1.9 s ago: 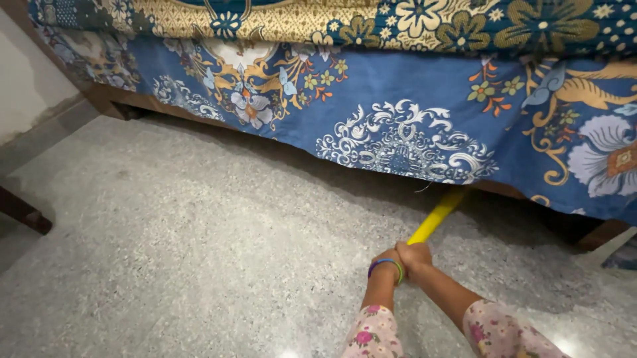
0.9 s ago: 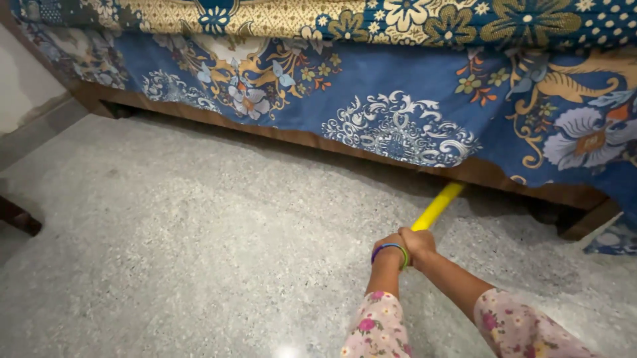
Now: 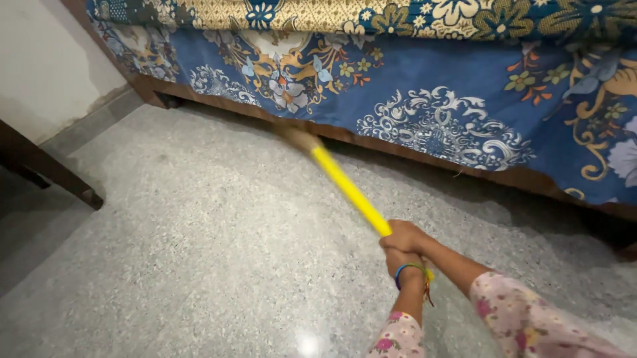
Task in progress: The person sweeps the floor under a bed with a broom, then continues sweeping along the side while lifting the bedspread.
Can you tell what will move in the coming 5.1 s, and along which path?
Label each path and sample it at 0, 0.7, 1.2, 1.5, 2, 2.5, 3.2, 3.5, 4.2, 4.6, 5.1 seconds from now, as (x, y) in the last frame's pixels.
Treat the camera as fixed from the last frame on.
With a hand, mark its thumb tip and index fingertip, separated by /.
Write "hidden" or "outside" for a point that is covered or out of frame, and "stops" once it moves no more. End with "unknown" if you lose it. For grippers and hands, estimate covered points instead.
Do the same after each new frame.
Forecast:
grass broom with yellow handle: (335, 173) (320, 192) (383, 182) (312, 197) (405, 185) (322, 190) (404, 184) (339, 181) (432, 190) (383, 170) (450, 178)
left hand: (403, 237)/(402, 243) (390, 249)/(388, 253) (366, 247)/(382, 249) (371, 259)/(384, 254) (380, 241)/(395, 236) (377, 254)/(378, 255) (411, 249)/(402, 249) (388, 241)/(386, 249) (424, 227)/(415, 228) (425, 208)/(420, 217) (461, 225)/(440, 223)
right hand: (382, 242)/(386, 234) (368, 255)/(372, 245) (372, 241)/(383, 244) (362, 263)/(364, 249) (390, 236)/(402, 239) (359, 257)/(368, 243) (386, 233)/(398, 238) (368, 245)/(379, 232) (407, 226)/(424, 222) (399, 216)/(404, 205) (434, 215)/(434, 220)

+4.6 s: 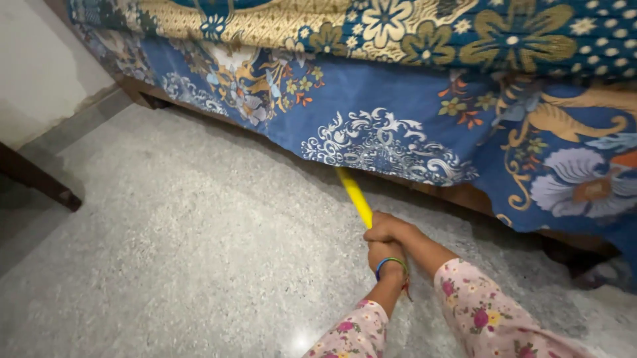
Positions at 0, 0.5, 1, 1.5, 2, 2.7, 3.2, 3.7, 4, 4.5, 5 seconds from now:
grass broom with yellow handle: (351, 187) (419, 200) (466, 220) (482, 228) (517, 234) (458, 215) (468, 220) (359, 183) (418, 193) (319, 178) (380, 190)
left hand: (391, 232)/(388, 240) (425, 254)/(406, 248) (466, 280)/(444, 263) (466, 300)/(450, 277) (467, 272)/(489, 269) (502, 292)/(488, 291) (436, 275)/(428, 262) (401, 233)/(403, 245) (408, 243)/(393, 231) (361, 241)/(366, 256) (363, 243)/(352, 237)
right hand: (365, 237)/(373, 225) (401, 239)/(402, 244) (447, 246)/(457, 248) (458, 259)/(482, 259) (486, 259)/(516, 265) (462, 260)/(480, 246) (439, 245)/(462, 244) (377, 229)/(386, 216) (401, 219)/(413, 223) (344, 237)/(352, 222) (363, 224)/(385, 220)

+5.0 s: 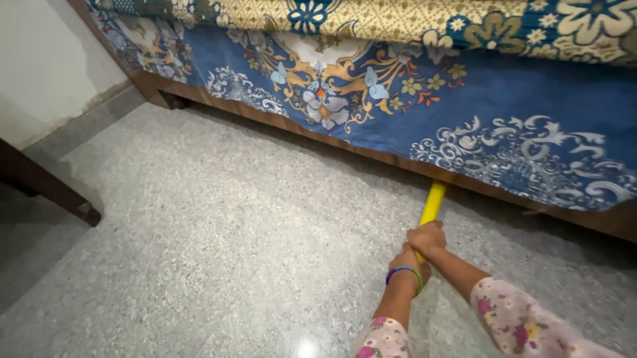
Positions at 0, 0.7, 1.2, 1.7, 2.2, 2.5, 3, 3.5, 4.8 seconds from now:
grass broom with yellow handle: (435, 197) (321, 176) (311, 186) (311, 173) (293, 185) (272, 193) (423, 193) (348, 170) (336, 174)
left hand: (427, 256)/(409, 248) (386, 251)/(398, 257) (381, 252)/(368, 255) (378, 236)/(385, 243) (351, 251)/(351, 259) (357, 250)/(368, 254) (414, 254)/(403, 249) (385, 236)/(398, 246) (330, 244)/(319, 238)
right hand: (413, 231)/(435, 226) (369, 235)/(373, 215) (348, 245)/(351, 229) (352, 231)/(355, 215) (330, 241)/(332, 226) (327, 247)/(327, 232) (408, 229)/(429, 224) (372, 228)/(379, 214) (323, 220)/(342, 211)

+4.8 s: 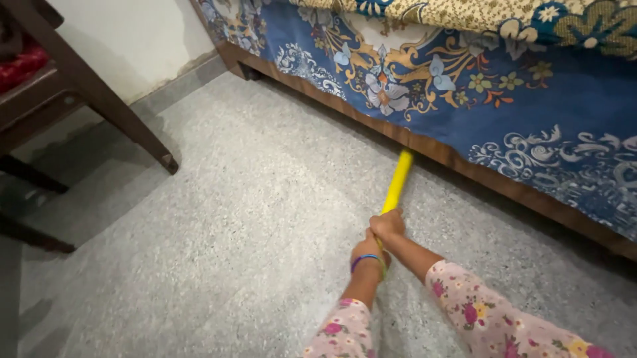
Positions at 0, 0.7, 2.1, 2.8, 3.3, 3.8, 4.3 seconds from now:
grass broom with yellow handle: (401, 173) (415, 171) (370, 148) (380, 147) (329, 116) (364, 124) (329, 114)
left hand: (383, 245)/(371, 236) (445, 238)/(434, 240) (371, 213)/(366, 212) (348, 198)/(343, 194) (366, 183)/(359, 185) (369, 167)/(365, 175) (360, 151)/(358, 159)
right hand: (378, 218)/(400, 213) (416, 218)/(433, 206) (362, 204)/(373, 208) (343, 185)/(353, 192) (342, 166)/(351, 164) (357, 165)/(366, 166) (357, 173)/(366, 164)

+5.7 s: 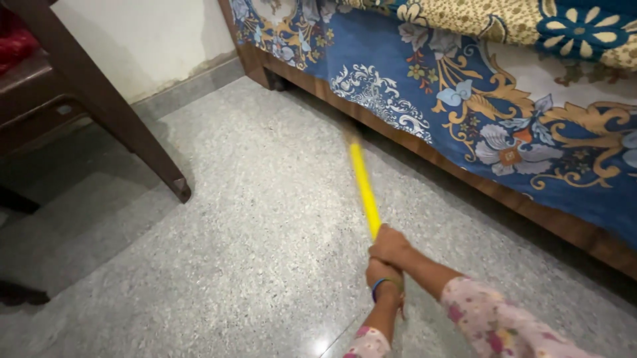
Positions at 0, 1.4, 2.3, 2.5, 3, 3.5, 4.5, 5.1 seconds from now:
grass broom with yellow handle: (360, 175) (376, 169) (393, 175) (436, 191) (460, 211) (436, 197) (410, 178) (394, 165)
left hand: (391, 253)/(392, 258) (404, 245)/(407, 254) (426, 257)/(413, 258) (456, 252)/(449, 259) (450, 270)/(435, 269) (443, 262)/(429, 264) (409, 235)/(396, 239) (404, 218)/(399, 227)
right hand: (372, 248)/(384, 236) (392, 246)/(407, 234) (398, 253)/(414, 240) (431, 247)/(447, 242) (428, 253)/(446, 253) (418, 251)/(431, 253) (395, 227)/(407, 224) (397, 213)/(407, 202)

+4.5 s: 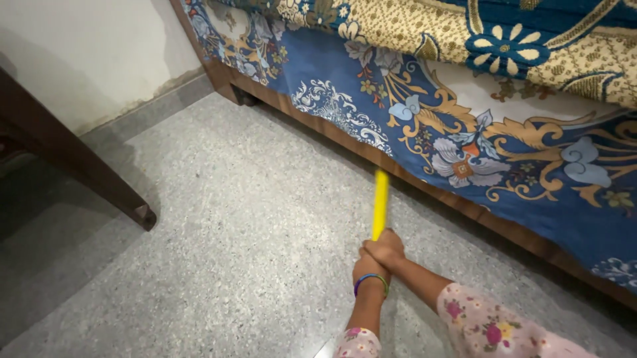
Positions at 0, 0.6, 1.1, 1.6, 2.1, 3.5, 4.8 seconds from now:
grass broom with yellow handle: (381, 194) (368, 181) (395, 190) (350, 166) (433, 207) (325, 166) (355, 167)
left hand: (380, 253)/(369, 256) (379, 234)/(375, 243) (399, 243)/(381, 245) (385, 256)/(387, 240) (419, 250)/(411, 256) (354, 236)/(363, 247) (367, 234)/(355, 241)
right hand: (367, 244)/(380, 240) (371, 229)/(382, 218) (383, 232)/(399, 221) (380, 240)/(389, 217) (411, 247)/(429, 242) (342, 237)/(357, 217) (352, 232)/(369, 215)

